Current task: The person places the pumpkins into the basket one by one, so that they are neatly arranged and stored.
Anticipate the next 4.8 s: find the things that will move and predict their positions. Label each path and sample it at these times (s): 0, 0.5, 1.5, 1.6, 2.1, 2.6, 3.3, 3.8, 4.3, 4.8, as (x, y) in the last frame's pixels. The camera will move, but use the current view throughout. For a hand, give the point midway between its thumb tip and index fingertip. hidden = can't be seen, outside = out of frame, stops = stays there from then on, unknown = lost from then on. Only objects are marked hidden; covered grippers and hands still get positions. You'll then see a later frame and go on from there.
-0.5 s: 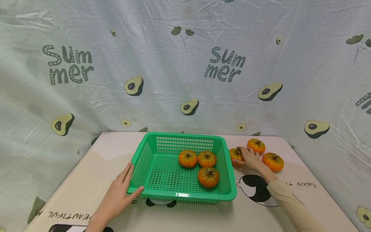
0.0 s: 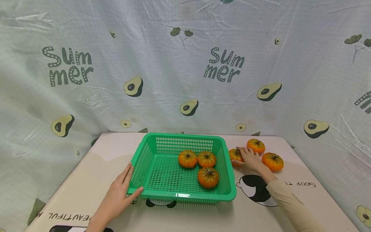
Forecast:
small orange pumpkin: (237, 157) (239, 154) (235, 145) (233, 145) (215, 150) (196, 152) (181, 163) (183, 172) (186, 175) (186, 176)
right hand: (232, 154) (235, 152) (230, 144) (227, 144) (209, 150) (190, 151) (175, 162) (178, 173) stops

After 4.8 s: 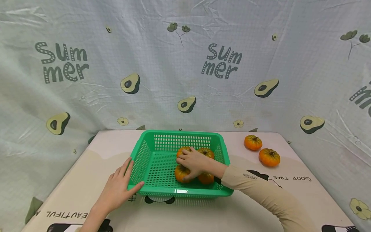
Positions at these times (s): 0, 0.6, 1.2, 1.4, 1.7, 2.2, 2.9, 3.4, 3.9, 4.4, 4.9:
right hand: (178, 171) (177, 161) (204, 155) (216, 156) (231, 155) (252, 155) (267, 150) (266, 151) (265, 155) (266, 155) (260, 152)

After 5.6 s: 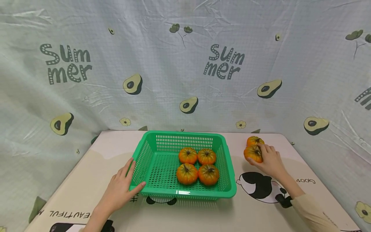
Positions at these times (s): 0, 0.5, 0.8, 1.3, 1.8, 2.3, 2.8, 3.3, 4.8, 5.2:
small orange pumpkin: (254, 154) (245, 150) (240, 149) (227, 151) (215, 149) (200, 140) (187, 134) (177, 138) (170, 153) (169, 155)
right hand: (250, 152) (241, 149) (235, 148) (222, 150) (209, 148) (195, 138) (182, 132) (173, 135) (164, 152) (163, 152)

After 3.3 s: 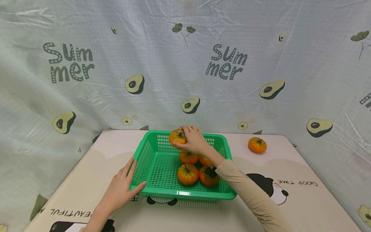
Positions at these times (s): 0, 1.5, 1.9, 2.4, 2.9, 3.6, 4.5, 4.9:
small orange pumpkin: (179, 138) (171, 153) (170, 155) stops
right hand: (174, 135) (165, 152) (164, 152) (164, 152) (164, 147) (181, 150) (225, 158) (243, 150)

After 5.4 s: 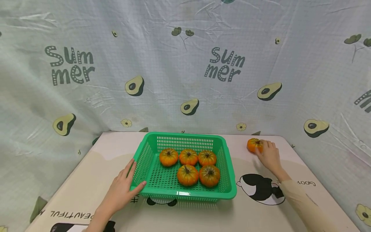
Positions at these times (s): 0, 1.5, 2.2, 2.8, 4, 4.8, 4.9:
small orange pumpkin: (255, 146) (253, 146) (253, 146) (251, 145) (244, 144) (227, 146) (224, 148)
right hand: (256, 145) (251, 143) (250, 143) (248, 143) (239, 142) (221, 145) (217, 147)

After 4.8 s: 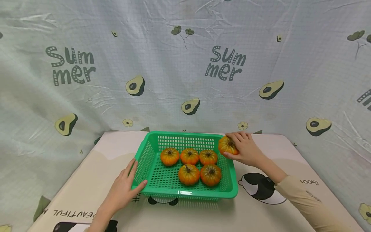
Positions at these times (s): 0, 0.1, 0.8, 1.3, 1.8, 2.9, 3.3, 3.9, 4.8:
small orange pumpkin: (228, 146) (225, 147) (207, 154) (191, 153) (179, 155) (167, 170) (167, 175) stops
right hand: (222, 144) (218, 146) (198, 153) (183, 152) (171, 154) (159, 170) (160, 173) (160, 177) (174, 162)

